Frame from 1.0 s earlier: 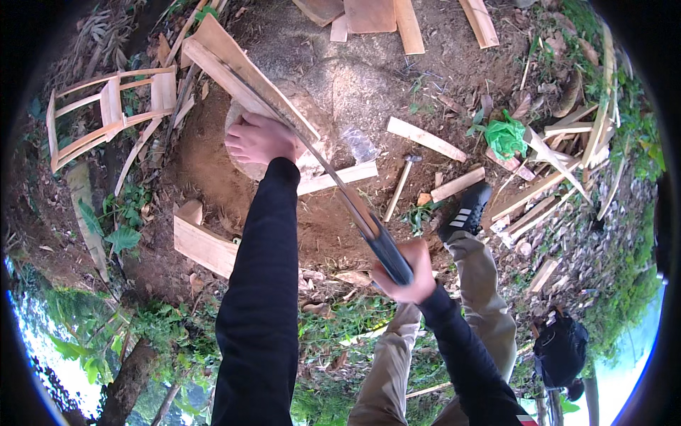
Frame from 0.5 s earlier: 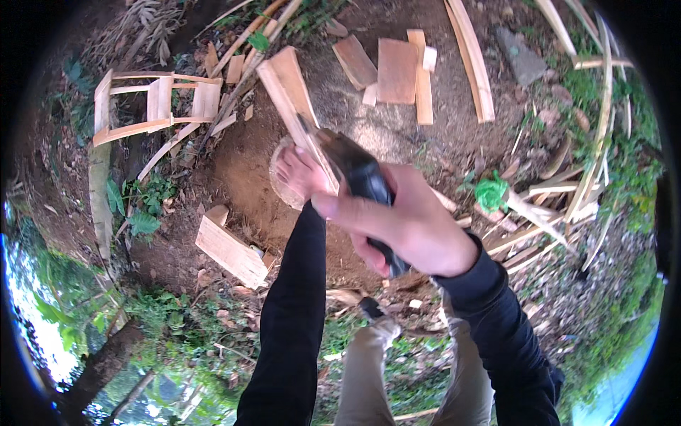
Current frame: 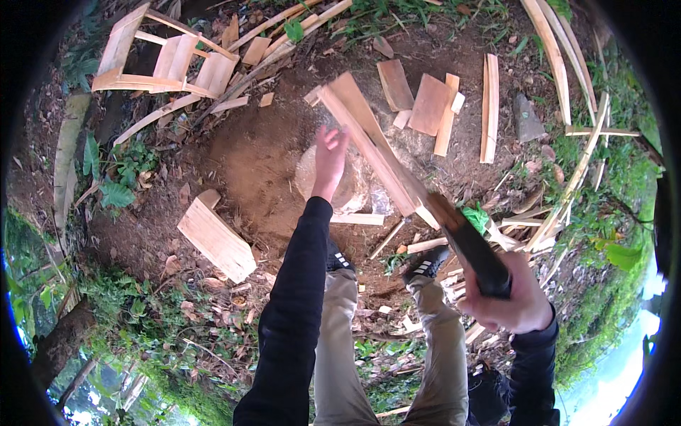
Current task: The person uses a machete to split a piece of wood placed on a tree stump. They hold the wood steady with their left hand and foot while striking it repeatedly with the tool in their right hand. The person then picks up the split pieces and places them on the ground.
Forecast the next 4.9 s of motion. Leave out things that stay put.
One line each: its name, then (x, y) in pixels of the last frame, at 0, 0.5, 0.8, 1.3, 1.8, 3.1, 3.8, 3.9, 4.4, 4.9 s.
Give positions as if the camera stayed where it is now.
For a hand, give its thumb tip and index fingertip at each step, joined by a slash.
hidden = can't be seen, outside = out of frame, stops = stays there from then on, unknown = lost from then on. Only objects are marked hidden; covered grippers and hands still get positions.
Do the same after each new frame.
hand saw with black handle: (447, 218) (425, 229) (483, 281) (484, 320) (548, 308) hidden hidden hidden hidden hidden
long wooden board: (367, 147) (368, 138) (367, 138) (357, 138) (448, 210) hidden hidden hidden hidden hidden
left hand: (343, 130)/(322, 128) (345, 126)/(364, 106) (362, 141)/(378, 127) (366, 147)/(377, 143) (444, 211)/(451, 197) unknown
right hand: (462, 306)/(482, 303) (457, 368)/(465, 349) (468, 379)/(478, 383) (465, 388)/(470, 391) (512, 389)/(513, 392) unknown

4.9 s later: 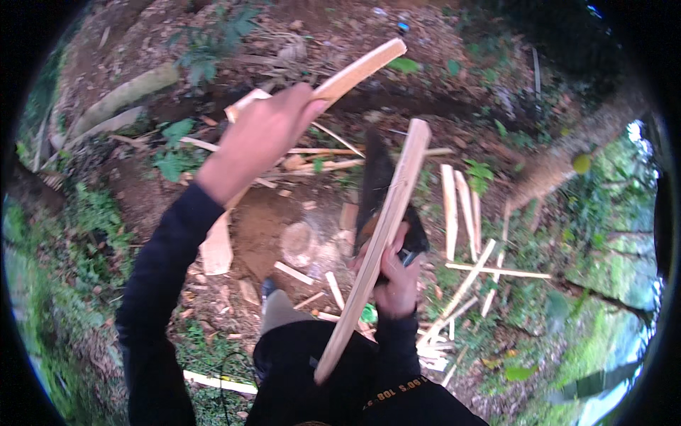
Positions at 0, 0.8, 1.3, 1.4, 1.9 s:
hand saw with black handle: (378, 192) (343, 164) (343, 159) (340, 151) (328, 183)
long wooden board: (381, 243) (335, 178) (338, 188) (337, 185) (323, 191)
thin tapered wood strip: (319, 94) (220, 162) (285, 137) stops
left hand: (315, 111)/(298, 105) (218, 158)/(219, 157) (230, 238)/(229, 263) (243, 292)/(241, 309) (294, 211)/(298, 183)
right hand: (387, 244)/(389, 229) (346, 170)/(349, 167) (336, 186)/(349, 181) (335, 184)/(349, 178) (316, 193)/(327, 194)

